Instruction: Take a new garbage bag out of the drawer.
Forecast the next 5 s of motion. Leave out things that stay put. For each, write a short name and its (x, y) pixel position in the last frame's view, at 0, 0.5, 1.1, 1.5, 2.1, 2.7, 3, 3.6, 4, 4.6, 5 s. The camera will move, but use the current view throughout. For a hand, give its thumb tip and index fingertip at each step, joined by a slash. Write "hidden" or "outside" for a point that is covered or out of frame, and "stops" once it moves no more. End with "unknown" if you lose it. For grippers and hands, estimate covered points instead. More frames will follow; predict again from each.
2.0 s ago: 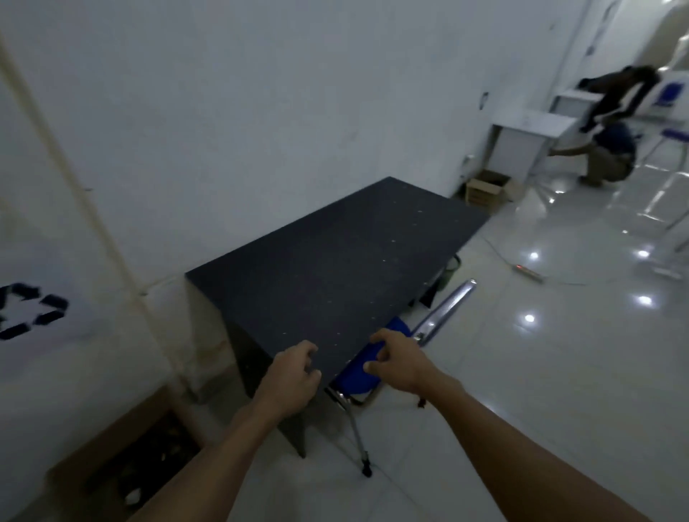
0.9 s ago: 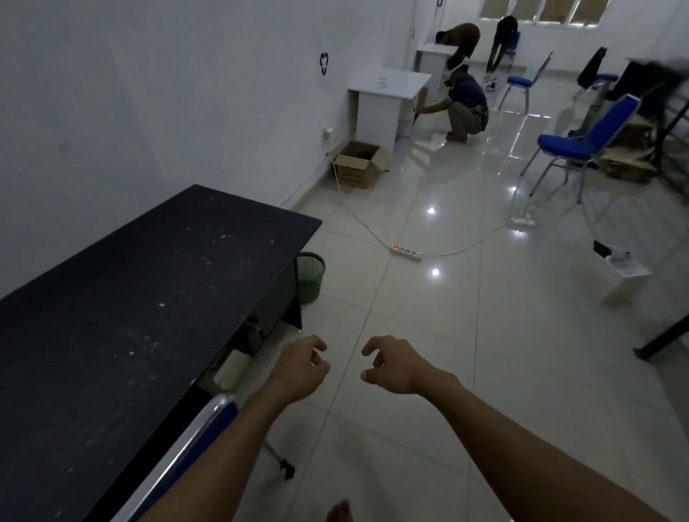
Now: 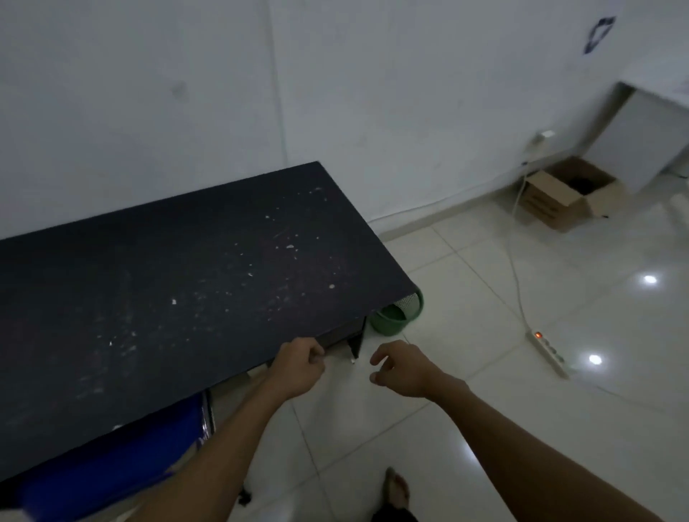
black desk drawer with lock: hidden hidden hidden hidden (324, 321) (319, 308) (325, 319) (326, 326) (339, 348) (339, 352) (347, 368)
left hand: (319, 360)/(320, 354) (311, 380)/(306, 374) (323, 415)/(317, 405) (316, 381)/(307, 369) (298, 370)/(288, 358) (284, 354)/(277, 345) (284, 348)/(268, 342) (290, 347)/(254, 343) (299, 360)/(268, 352) (283, 358)/(285, 355) (284, 375)/(290, 369)
right hand: (370, 374)/(373, 361) (358, 381)/(356, 368) (363, 384)/(355, 365) (347, 357)/(341, 346) (324, 334)/(327, 322) (316, 311)/(323, 303) (319, 317)/(325, 316) (323, 323)/(327, 330) (334, 350)/(342, 356) (341, 347)/(347, 331) (351, 361)/(354, 347)

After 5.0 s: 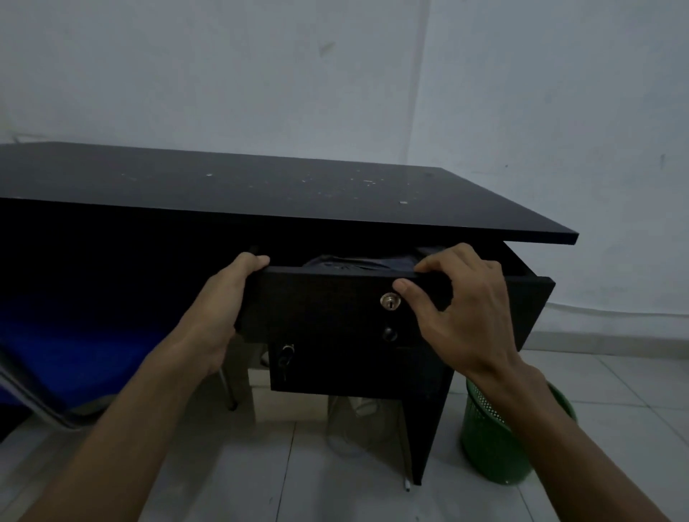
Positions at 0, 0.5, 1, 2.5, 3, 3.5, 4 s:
black desk drawer with lock: (388, 309) (387, 343) (384, 348) (381, 336) (381, 297) (378, 258) (375, 252)
black garbage bag: (361, 263) (361, 263) (344, 285) (428, 475) (419, 397) (400, 330) (397, 311)
left hand: (265, 254)/(282, 269) (255, 285)/(266, 291) (315, 335)/(293, 264) (296, 374)/(274, 328) (305, 361)/(291, 290) (306, 318)/(305, 252) (302, 311)/(310, 254)
right hand: (399, 281)/(414, 273) (395, 285)/(398, 279) (383, 311)/(365, 259) (400, 417)/(450, 328) (401, 375)/(441, 288) (401, 332)/(425, 262) (404, 309)/(417, 247)

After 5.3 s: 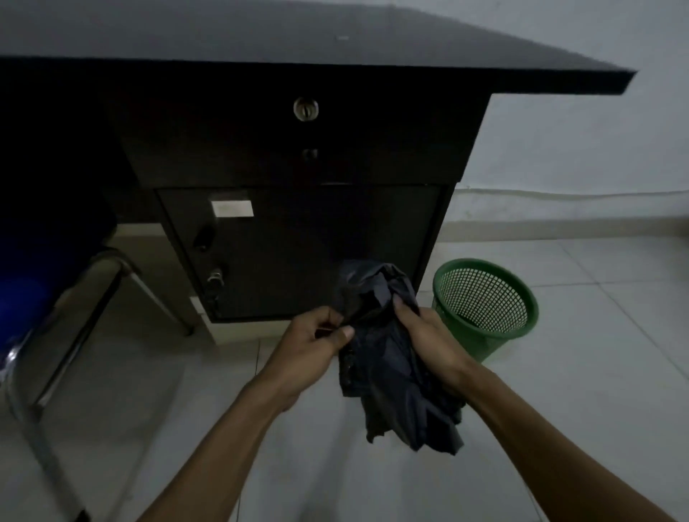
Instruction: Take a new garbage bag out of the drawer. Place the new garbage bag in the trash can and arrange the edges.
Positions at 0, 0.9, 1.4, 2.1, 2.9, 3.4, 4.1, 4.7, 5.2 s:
black garbage bag: (390, 357) hidden hidden hidden outside outside outside (594, 277) (519, 320)

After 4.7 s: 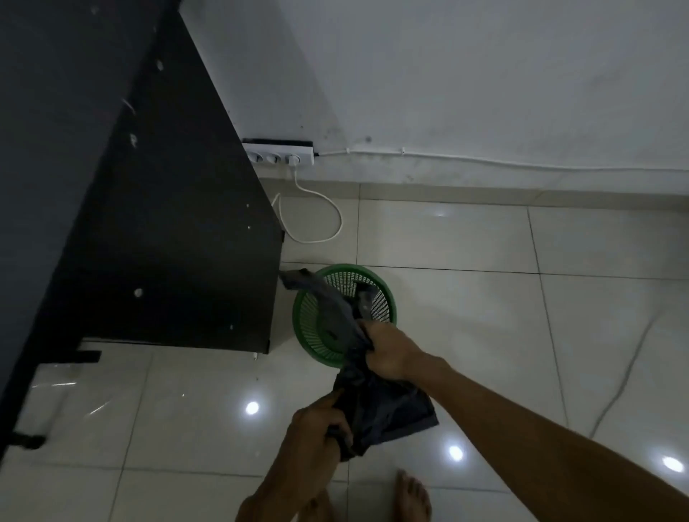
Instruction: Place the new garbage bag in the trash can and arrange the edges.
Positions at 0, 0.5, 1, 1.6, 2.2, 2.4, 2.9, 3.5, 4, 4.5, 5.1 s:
black garbage bag: (366, 382) (358, 353) (367, 333) (376, 315) (380, 330) (377, 322) (372, 305) (374, 318) (373, 307) (382, 313) (384, 311)
left hand: (332, 436)/(350, 443) (319, 339)/(333, 327) (352, 321)/(352, 310) (355, 300)/(357, 298) (369, 302)/(370, 300) (354, 300)/(357, 297) (313, 307)/(327, 302) (366, 317)/(367, 322) (334, 327)/(340, 333) (360, 360)/(358, 351) (348, 322)/(321, 308)
right hand: (365, 356)/(352, 336) (361, 333)/(367, 333) (372, 301)/(371, 290) (412, 294)/(418, 296) (361, 324)/(389, 325) (376, 313)/(383, 316) (429, 294)/(427, 305) (395, 343)/(400, 323) (431, 338)/(420, 323) (429, 326)/(423, 327) (436, 318)/(418, 316)

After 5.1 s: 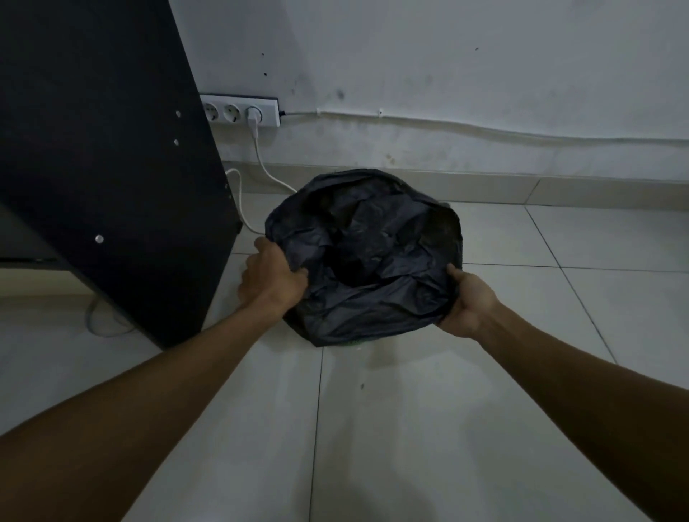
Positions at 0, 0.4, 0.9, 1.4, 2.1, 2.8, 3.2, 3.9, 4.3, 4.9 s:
black garbage bag: (364, 256) (358, 251) (389, 324) (382, 310) (411, 349) (416, 347) (387, 281) (405, 301) (390, 293) (383, 319)
green mesh trash can: (337, 315) (337, 315) hidden hidden hidden hidden (360, 405) (366, 396) (364, 391) (361, 383)
left hand: (308, 267)/(268, 250) (300, 281)/(292, 272) (294, 311)/(286, 288) (290, 273)/(280, 287) (316, 347)/(321, 315) (326, 334)/(317, 308) (331, 319)/(323, 308) (375, 296)/(354, 260) (400, 241)/(402, 205) (324, 267)/(327, 285)
right hand: (444, 267)/(417, 274) (466, 219)/(484, 210) (363, 305)/(352, 265) (347, 319)/(346, 303) (379, 368)/(366, 342) (395, 379)/(391, 369) (375, 271)/(377, 247) (428, 304)/(449, 263) (446, 305)/(455, 260) (451, 302)/(433, 286)

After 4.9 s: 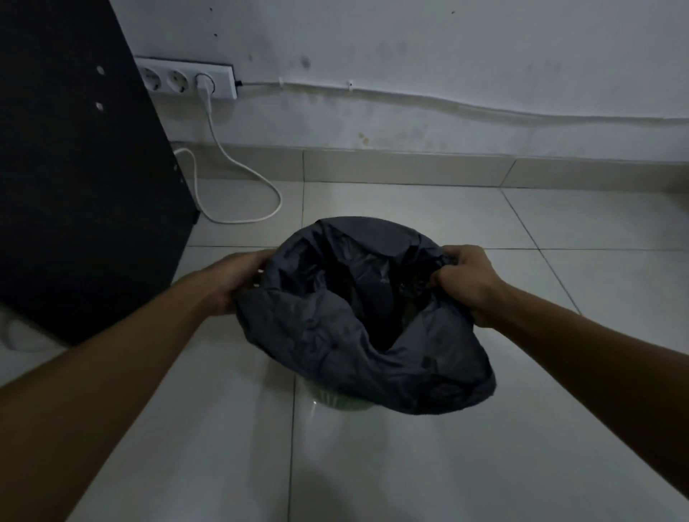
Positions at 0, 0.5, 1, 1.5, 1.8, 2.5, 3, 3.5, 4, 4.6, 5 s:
black garbage bag: (364, 312) (357, 263) (353, 271) (353, 273) (354, 274) (346, 282) (358, 287) (351, 289) (352, 297) (354, 293) (332, 311)
green mesh trash can: (342, 396) (347, 344) (358, 355) hidden hidden hidden (357, 318) (351, 320) (353, 325) (356, 323) (336, 337)
left hand: (293, 255)/(297, 276) (285, 253)/(292, 253) (225, 296)/(217, 298) (397, 338)/(391, 357) (413, 366)/(389, 382) (397, 351)/(399, 375) (290, 303)/(288, 332) (295, 323)/(297, 318) (305, 348)/(290, 310) (317, 302)/(310, 303) (241, 294)/(241, 283)
right hand: (439, 288)/(418, 271) (440, 268)/(437, 256) (439, 265)/(439, 255) (414, 259)/(423, 256) (423, 238)/(455, 259) (402, 288)/(432, 277) (442, 285)/(439, 304) (445, 288)/(420, 287) (412, 345)/(429, 308) (443, 273)/(450, 283) (427, 278)/(458, 283)

